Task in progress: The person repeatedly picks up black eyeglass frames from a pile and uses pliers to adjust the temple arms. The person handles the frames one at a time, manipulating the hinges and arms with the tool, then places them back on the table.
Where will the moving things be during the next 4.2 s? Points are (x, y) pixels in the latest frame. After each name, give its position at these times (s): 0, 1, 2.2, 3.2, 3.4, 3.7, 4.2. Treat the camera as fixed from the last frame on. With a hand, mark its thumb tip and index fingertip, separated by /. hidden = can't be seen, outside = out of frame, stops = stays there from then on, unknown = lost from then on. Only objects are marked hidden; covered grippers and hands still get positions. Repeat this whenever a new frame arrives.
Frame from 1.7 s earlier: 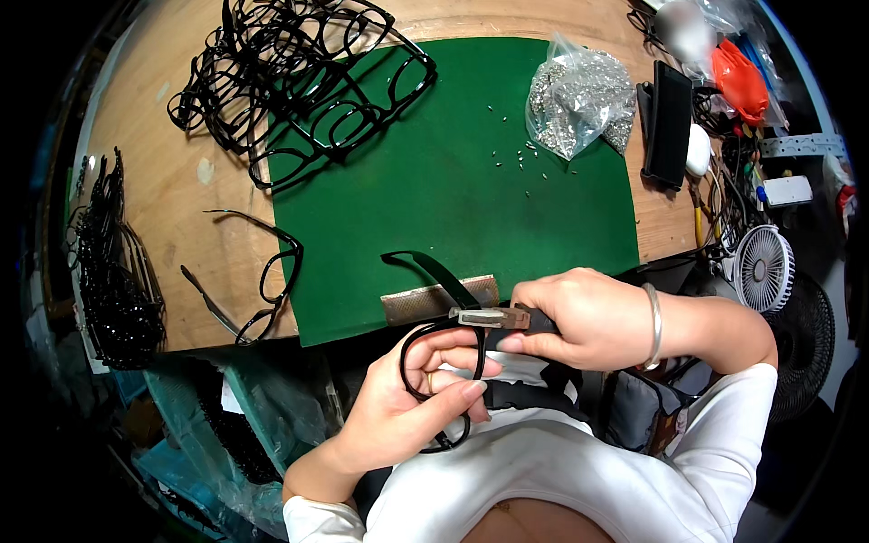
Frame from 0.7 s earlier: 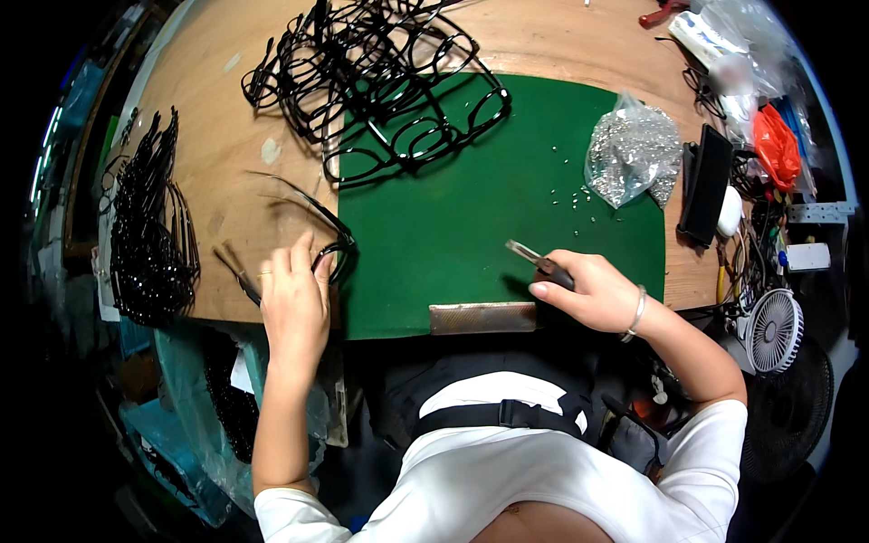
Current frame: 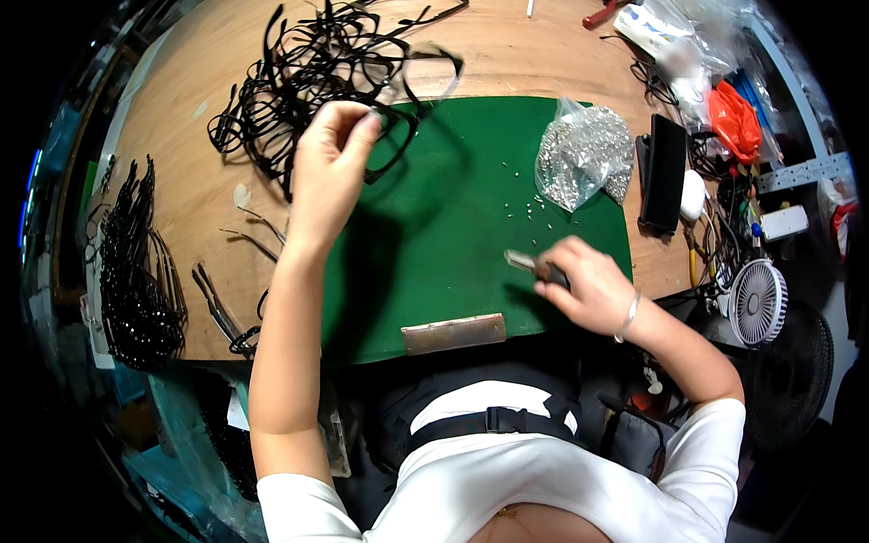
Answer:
pliers with dark handles: (542, 269) (521, 240) (526, 366) (547, 256) (540, 249) (530, 274) (510, 265)
black eyeglass frame: (401, 92) (422, 267) (428, 265) (416, 309) (425, 322) (458, 353) (472, 353)
left hand: (378, 122)/(377, 125) (475, 365)/(391, 268) (490, 371)/(401, 269) (458, 366)/(413, 311) (468, 374)/(419, 308) (470, 354)/(472, 354) (492, 364)/(472, 310)
right hand: (541, 285)/(547, 263) (532, 257)/(540, 247) (518, 389)/(516, 380) (545, 279)/(553, 266) (546, 268)/(555, 259) (527, 296)/(531, 284) (480, 300)/(484, 305)

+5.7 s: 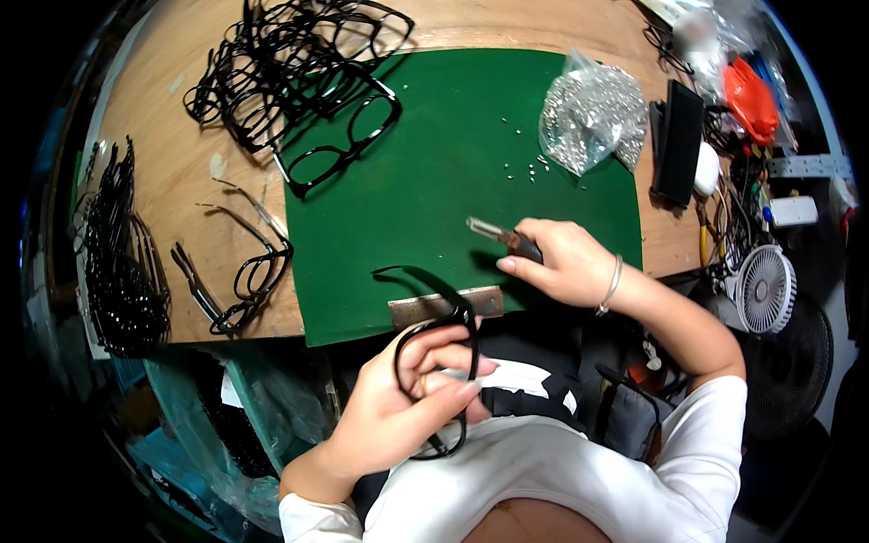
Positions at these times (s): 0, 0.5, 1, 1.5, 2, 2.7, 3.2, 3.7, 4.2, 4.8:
pliers with dark handles: (512, 240) (515, 237) (523, 257) (521, 235) (522, 184) (518, 269) (500, 262) (517, 348) (506, 334) (548, 215)
black eyeglass frame: (440, 383) (256, 274) (231, 280) stops
black eyeglass frame: (344, 141) (344, 141) (356, 143) (358, 249) (378, 245) (399, 243) (409, 233) (400, 247) (409, 238) (401, 311)
left hand: (458, 392)/(455, 328) (267, 271)/(246, 241) (325, 163)/(321, 160) (411, 357)/(343, 274) (465, 359)/(352, 246) (486, 325)/(387, 249) (488, 349)/(392, 238) (471, 366)/(380, 245) (470, 349)/(391, 240) (451, 378)/(397, 303)
right hand: (506, 272)/(522, 255) (504, 267)/(518, 254) (521, 274)/(529, 254) (534, 246)/(537, 203) (531, 205)/(541, 195) (482, 307)/(495, 290) (481, 312)/(487, 323) (512, 384)/(510, 363) (507, 358)/(520, 337) (547, 235)/(550, 214)

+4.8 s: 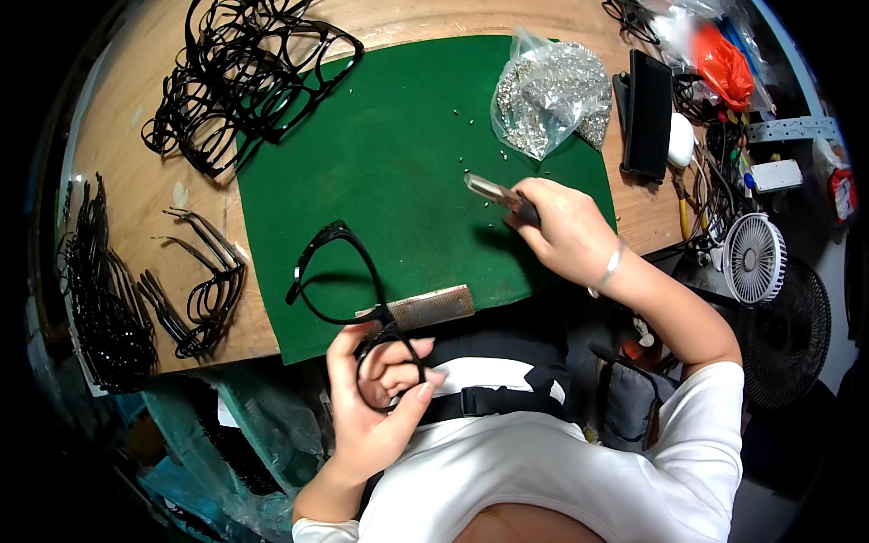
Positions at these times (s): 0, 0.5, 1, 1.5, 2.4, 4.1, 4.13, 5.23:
pliers with dark handles: (516, 204) (492, 195) (482, 228) (507, 316) (501, 313) (497, 210) (498, 212) (478, 267)
black eyeglass frame: (367, 320) (406, 356) (438, 343) (408, 391) (408, 402) hidden hidden (198, 296)
black eyeglass frame: hidden hidden hidden hidden hidden (296, 195) (289, 209) (385, 232)
left hand: (425, 384)/(362, 313) (428, 350)/(424, 328) (468, 348)/(434, 286) (441, 397)/(439, 327) (441, 401)/(439, 335) (240, 278)/(256, 238) (251, 318)/(254, 260) (464, 343)/(365, 243)
right hand: (517, 225)/(519, 203) (505, 215)/(506, 200) (444, 277)/(455, 279) (490, 352)/(499, 342) (498, 353)/(511, 332) (509, 228)/(513, 213) (507, 228)/(511, 213) (450, 330)/(460, 324)

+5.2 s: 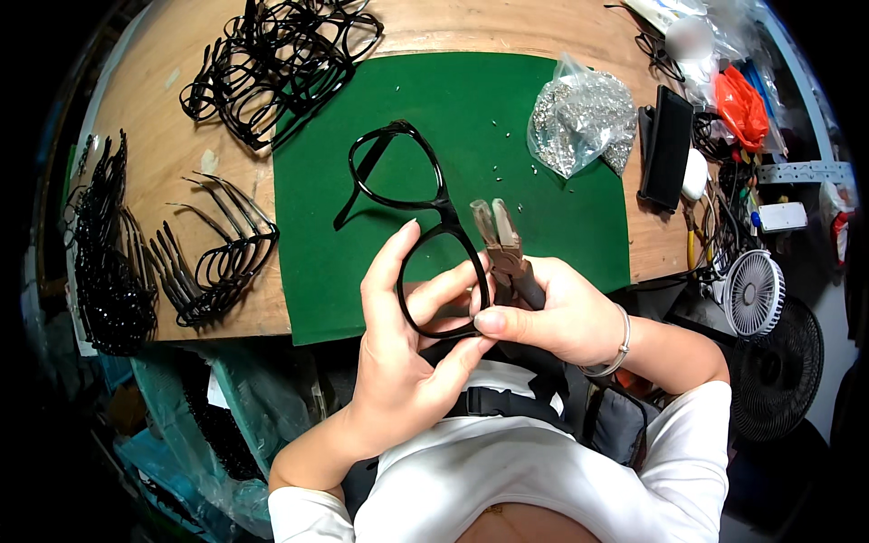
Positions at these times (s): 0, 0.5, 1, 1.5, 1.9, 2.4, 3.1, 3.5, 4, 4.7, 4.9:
pliers with dark handles: (511, 263) (509, 356) (500, 337) (540, 214) (523, 192) (520, 262) (528, 263) (511, 329) (517, 312) (504, 252) (497, 251)
black eyeglass frame: (228, 278) (228, 278) (228, 278) (228, 278) (228, 278) (228, 278) (228, 278) (228, 278) (228, 278) (214, 282) (211, 283)
black eyeglass frame: (428, 220) (400, 241) (408, 229) (388, 277) (420, 297) (461, 331) (432, 377) (429, 383) (434, 379) (249, 242) (215, 264)
black eyeglass frame: (236, 288) (236, 288) (236, 288) (236, 288) (236, 288) (236, 288) (236, 288) (236, 288) (236, 288) (220, 290) (216, 290)
left hand: (487, 336)/(408, 227) (460, 366)/(379, 247) (462, 350)/(383, 238) (437, 356)/(379, 286) (435, 348)/(421, 288) (486, 346)/(457, 287) (458, 387)/(455, 313) (455, 394)/(465, 338) (464, 385)/(465, 323) (266, 234)/(241, 202) (243, 259)/(214, 241)
right hand: (480, 318)/(487, 316) (502, 394)/(498, 371) (486, 370)/(499, 335) (542, 234)/(547, 221) (531, 214)/(536, 204) (477, 285)/(486, 272) (502, 321)/(507, 314) (506, 366)/(517, 345) (514, 349)/(523, 329) (495, 276)/(508, 259) (495, 276)/(506, 258)

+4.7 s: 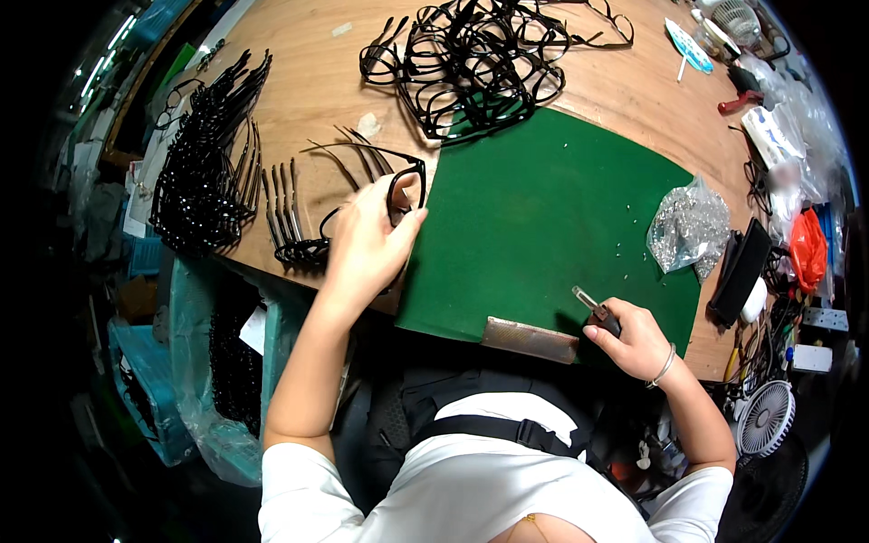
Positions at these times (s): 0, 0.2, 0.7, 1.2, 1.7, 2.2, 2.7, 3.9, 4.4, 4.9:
pliers with dark handles: (602, 314) (596, 311) (595, 315) (596, 313) (623, 270) (647, 287) (621, 282) (636, 319) (639, 297) (654, 286)
black eyeglass frame: (355, 234) (346, 234) (224, 186) hidden hidden hidden hidden hidden hidden hidden
black eyeglass frame: (353, 228) (345, 228) (223, 181) hidden hidden hidden hidden hidden hidden hidden
black eyeglass frame: (333, 227) (344, 223) (228, 176) hidden hidden hidden hidden hidden hidden hidden
black eyeglass frame: (396, 214) (344, 218) (225, 172) hidden hidden hidden hidden hidden hidden hidden
black eyeglass frame: hidden hidden hidden (495, 103) (527, 145) (539, 250) (559, 272) (591, 259) (531, 234) (551, 269)
black eyeglass frame: (357, 243) (350, 242) (228, 191) hidden hidden hidden hidden hidden hidden hidden
left hand: (418, 215)/(403, 176) (373, 226)/(353, 197) (226, 173)/(224, 173) (491, 118)/(483, 89) (512, 160)/(504, 162) (532, 324)/(510, 268) (565, 381)/(541, 262) (603, 373)/(572, 253) (561, 351)/(505, 231) (565, 369)/(543, 265)
right hand: (589, 331)/(601, 321) (588, 331)/(599, 319) (585, 335)/(595, 325) (589, 333)/(597, 319) (622, 288)/(637, 262) (638, 302)/(649, 289) (621, 301)/(624, 291) (611, 355)/(599, 350) (633, 315)/(640, 292) (648, 302)/(657, 277)

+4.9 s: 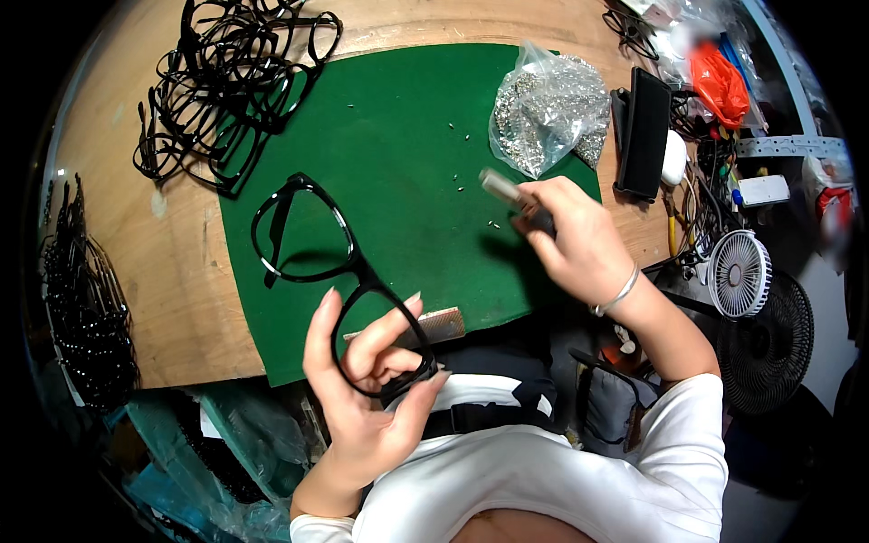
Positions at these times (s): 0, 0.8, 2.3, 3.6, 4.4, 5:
pliers with dark handles: (528, 206) (519, 282) (512, 256) (478, 256) (497, 357) (482, 339)
black eyeglass frame: (350, 280) (358, 245) (368, 240) (437, 364) (412, 424) (417, 418)
left hand: (437, 375)/(328, 289) (463, 324)/(349, 263) (437, 354)/(353, 245) (463, 373)/(433, 312) (438, 434)/(442, 368) (448, 419)/(442, 356)
right hand: (529, 229)/(527, 194) (462, 311)/(468, 298) (508, 279)/(513, 232) (443, 303)/(451, 308) (491, 398)/(498, 373) (475, 367)/(494, 342)

